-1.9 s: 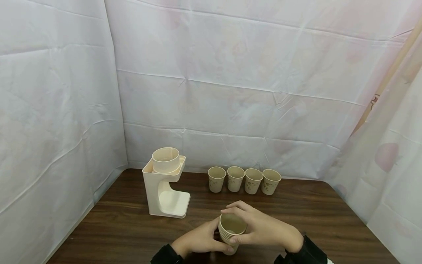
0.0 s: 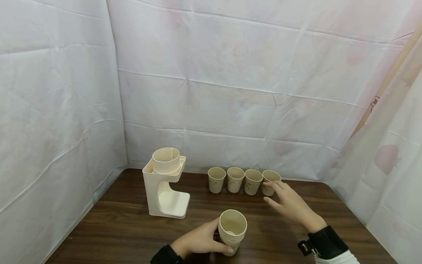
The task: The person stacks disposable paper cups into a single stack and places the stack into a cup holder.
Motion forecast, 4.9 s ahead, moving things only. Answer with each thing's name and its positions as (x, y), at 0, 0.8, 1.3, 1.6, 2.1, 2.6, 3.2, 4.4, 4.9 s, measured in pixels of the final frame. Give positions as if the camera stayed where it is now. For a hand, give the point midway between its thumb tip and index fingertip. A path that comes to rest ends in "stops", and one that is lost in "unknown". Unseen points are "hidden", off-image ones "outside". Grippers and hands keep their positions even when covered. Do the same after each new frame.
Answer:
beige paper cup: (270, 182) (270, 182) (270, 183) (269, 182) (269, 182) (269, 183) (273, 184) (264, 189) (261, 193)
right hand: (265, 193) (274, 181) (273, 178) (271, 178) (270, 177) (270, 177) (273, 178) (262, 183) (258, 187)

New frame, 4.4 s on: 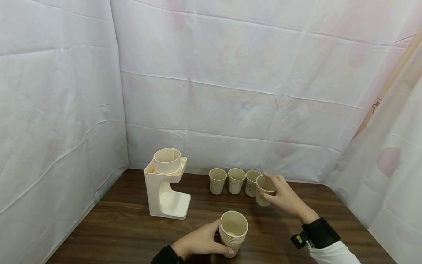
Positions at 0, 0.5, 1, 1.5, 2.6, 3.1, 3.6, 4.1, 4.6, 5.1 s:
beige paper cup: (265, 191) (262, 194) (259, 198) (250, 205) (236, 218) (233, 223) stops
right hand: (263, 185) (259, 188) (256, 192) (246, 201) (230, 218) (228, 224) (229, 223) (229, 224) (229, 224) (232, 220)

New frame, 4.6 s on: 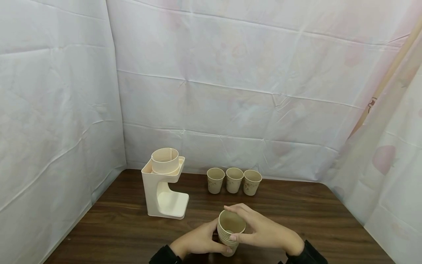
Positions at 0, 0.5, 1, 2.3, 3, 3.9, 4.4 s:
right hand: (227, 223) (231, 219) (237, 210) (251, 185) (253, 179) (251, 177) (250, 176)

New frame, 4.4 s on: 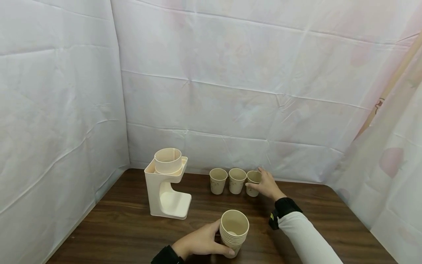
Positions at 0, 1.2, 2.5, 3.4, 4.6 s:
beige paper cup: (254, 183) (258, 186) (267, 192) (270, 195) (247, 209)
right hand: (253, 176) (255, 178) (263, 185) (264, 188) (240, 205)

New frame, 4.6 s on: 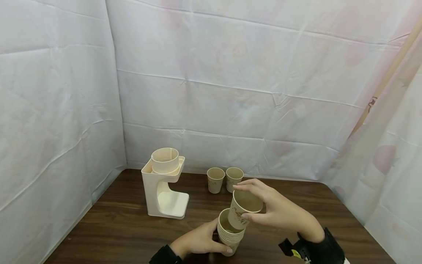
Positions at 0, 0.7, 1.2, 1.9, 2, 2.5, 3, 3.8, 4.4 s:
beige paper cup: (245, 208) (237, 214) (233, 220) stops
right hand: (238, 204) (228, 214) (225, 222) (224, 226) (224, 226) (224, 226) (224, 226) (231, 216) (236, 200)

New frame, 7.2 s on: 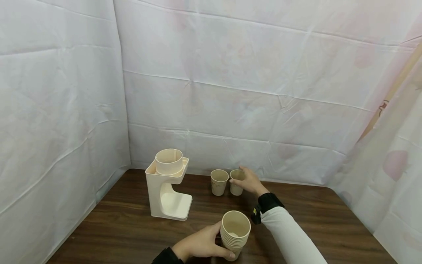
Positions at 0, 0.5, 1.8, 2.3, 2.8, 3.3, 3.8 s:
beige paper cup: (237, 183) (239, 184) (251, 188) (255, 190) (255, 195) (251, 203) (245, 208)
right hand: (235, 174) (237, 176) (247, 181) (251, 184) (254, 189) (251, 198) (240, 203)

